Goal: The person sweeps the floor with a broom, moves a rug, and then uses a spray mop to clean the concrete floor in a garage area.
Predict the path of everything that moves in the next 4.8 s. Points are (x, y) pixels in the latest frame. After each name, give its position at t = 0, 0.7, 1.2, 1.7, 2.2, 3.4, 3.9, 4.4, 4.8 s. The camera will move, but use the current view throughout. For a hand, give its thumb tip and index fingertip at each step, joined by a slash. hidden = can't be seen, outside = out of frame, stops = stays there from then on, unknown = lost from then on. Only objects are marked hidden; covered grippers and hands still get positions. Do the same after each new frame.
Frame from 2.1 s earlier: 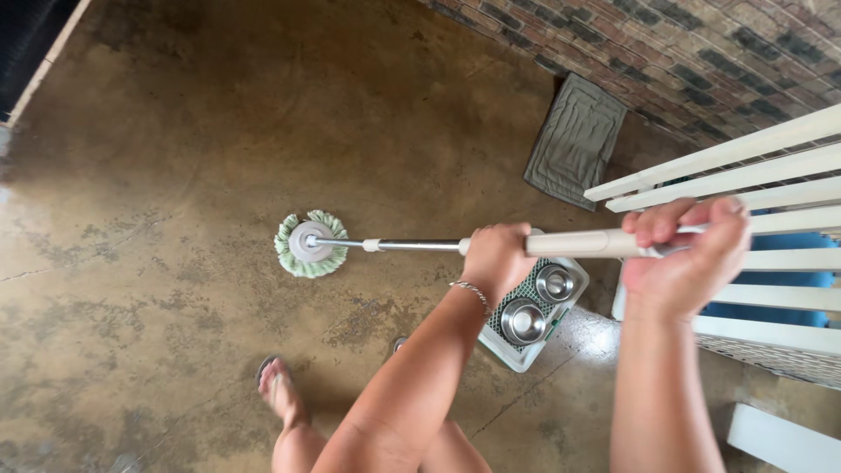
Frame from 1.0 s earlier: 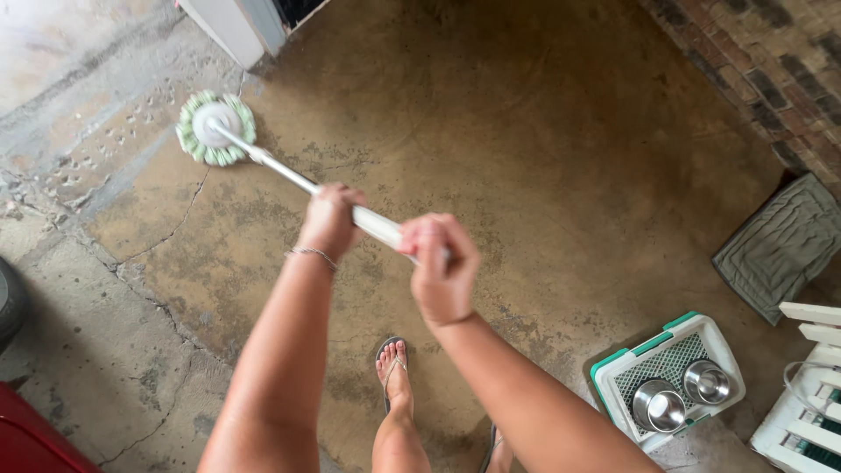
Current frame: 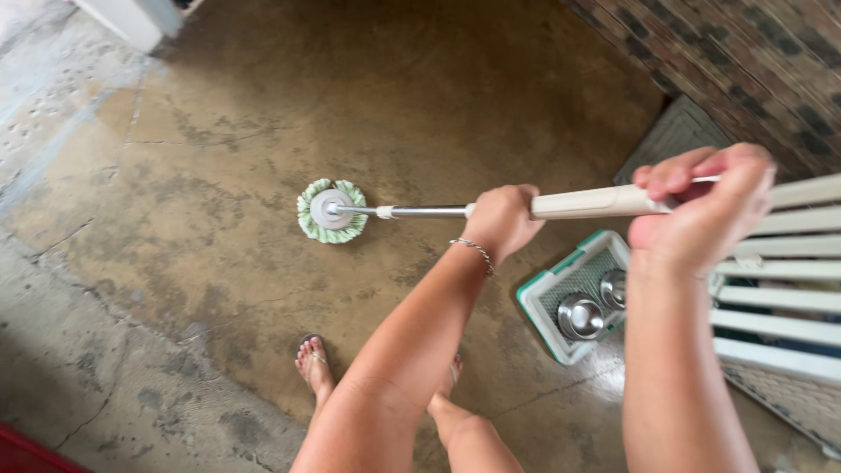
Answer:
spin mop with green and white head: (463, 212) (54, 201) (252, 226) (477, 253) (204, 283) (445, 273) (329, 214) (78, 123) (177, 72)
left hand: (542, 210)/(534, 211) (152, 215)/(149, 208) (334, 214)/(334, 212) (559, 244)/(550, 246) (298, 273)/(287, 272) (512, 275)/(506, 275) (391, 229)/(384, 230) (167, 160)/(165, 149) (259, 111)/(262, 103)
right hand: (743, 154)/(717, 176) (142, 175)/(140, 201) (385, 174)/(382, 196) (800, 203)/(749, 238) (328, 259)/(324, 292) (687, 291)/(660, 325) (477, 213)/(463, 245) (153, 101)/(157, 135) (274, 45)/(267, 83)

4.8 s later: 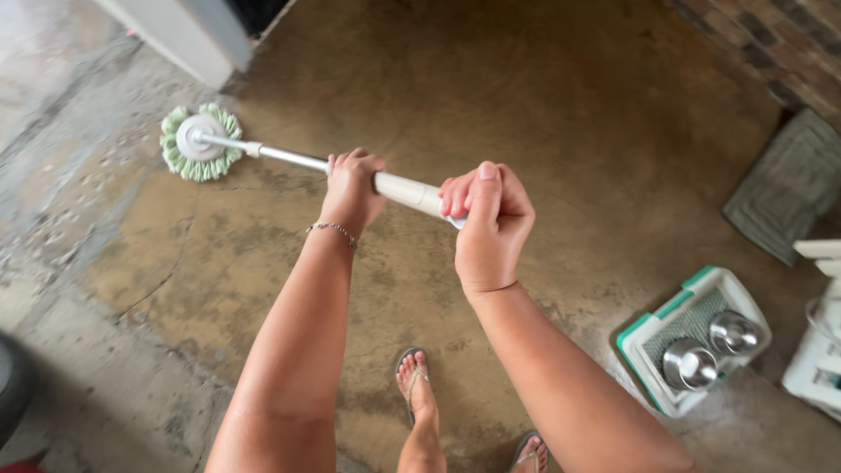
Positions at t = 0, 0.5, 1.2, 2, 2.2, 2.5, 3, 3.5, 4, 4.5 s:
spin mop with green and white head: (323, 166) (539, 234) outside outside outside outside outside outside outside outside
left hand: (378, 179)/(384, 171) (550, 250)/(550, 254) outside outside outside (829, 327)/(839, 319) outside outside (835, 248)/outside outside
right hand: (488, 164)/(473, 205) (779, 307)/(740, 339) outside outside outside outside outside outside outside outside

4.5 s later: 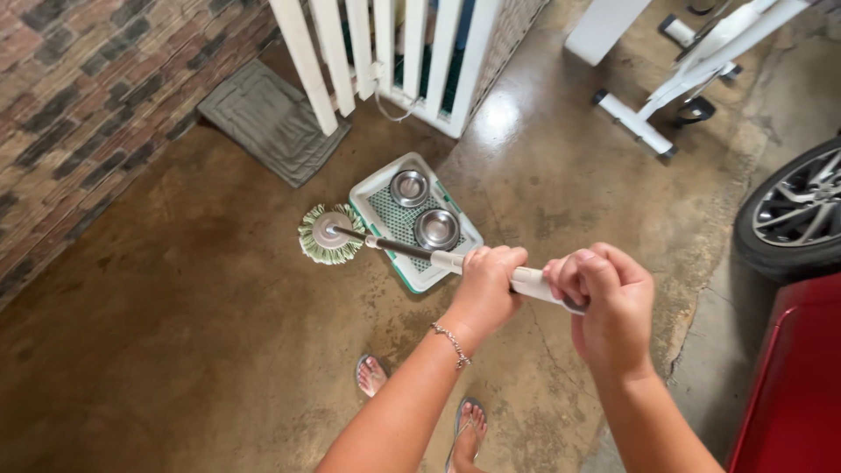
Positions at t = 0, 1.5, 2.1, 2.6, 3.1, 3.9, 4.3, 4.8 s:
spin mop with green and white head: (440, 259) (146, 123) (193, 184) (212, 195) (168, 166) outside outside outside
gray-green quilted mat: (269, 122) (269, 122) (269, 122) (311, 142) (259, 129) outside outside outside
left hand: (518, 283)/(518, 273) (232, 117)/(230, 117) (252, 163)/(243, 155) (263, 175)/(256, 168) (221, 148)/(210, 137) outside outside outside
right hand: (583, 255)/(588, 291) (216, 16)/(230, 35) (316, 107)/(304, 119) (347, 176)/(352, 186) (279, 134)/(283, 130) outside outside outside

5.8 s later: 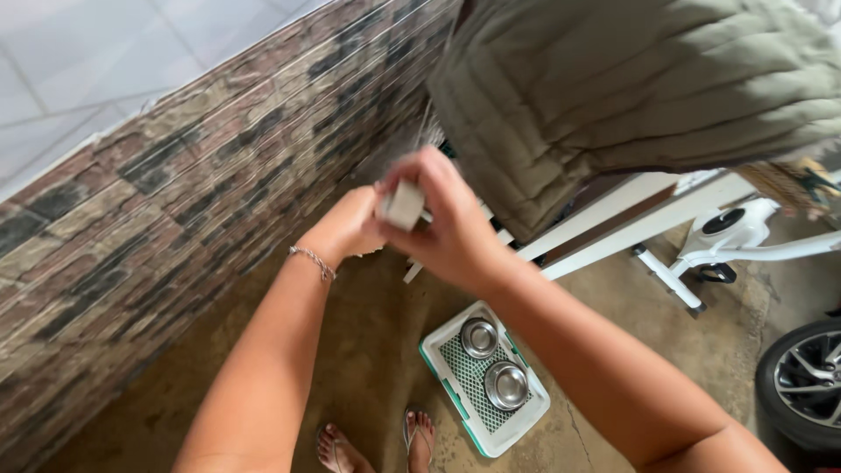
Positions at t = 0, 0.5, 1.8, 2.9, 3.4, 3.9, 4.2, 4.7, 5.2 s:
spin mop with green and white head: (394, 217) (301, 243) (355, 137) (421, 125) (368, 176) (319, 268) (346, 347) (364, 386) (388, 459)
left hand: (396, 229)/(406, 212) (314, 281)/(323, 272) (339, 165)/(337, 156) (332, 160)/(336, 160) (296, 221)/(303, 216) (293, 327)/(328, 303) (356, 422)/(387, 389) (365, 457)/(382, 435) outside
right hand: (379, 226)/(391, 186) (239, 345)/(225, 330) (357, 174)/(350, 183) (408, 155)/(411, 150) (350, 219)/(369, 212) (309, 340)/(331, 320) (350, 452)/(365, 408) outside/(371, 469) outside

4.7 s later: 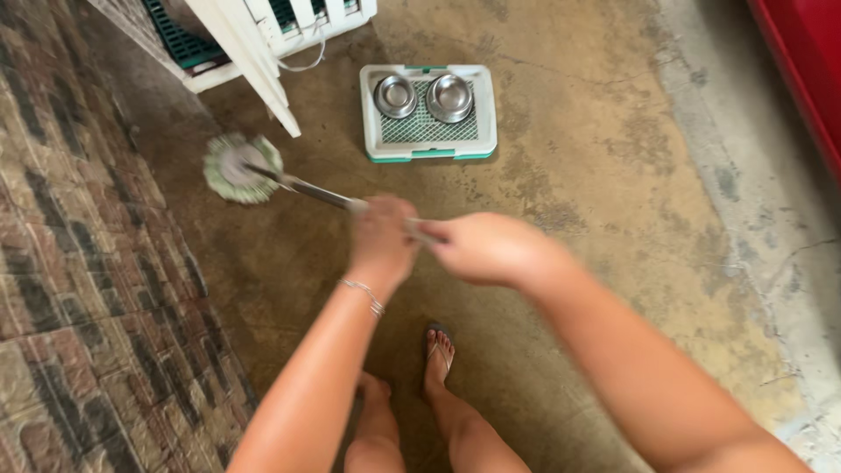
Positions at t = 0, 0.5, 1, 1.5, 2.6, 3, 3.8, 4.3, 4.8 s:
spin mop with green and white head: (348, 204) (425, 214) (351, 197) (493, 208) (361, 127) outside outside outside outside
left hand: (417, 238)/(407, 214) (497, 250)/(490, 242) (396, 232)/(397, 219) (592, 238)/(584, 224) (436, 111)/(430, 93) outside outside outside outside
right hand: (435, 245)/(419, 229) (515, 253)/(497, 232) (415, 255)/(398, 233) (643, 248)/(626, 223) (474, 66)/(462, 64) outside outside outside outside

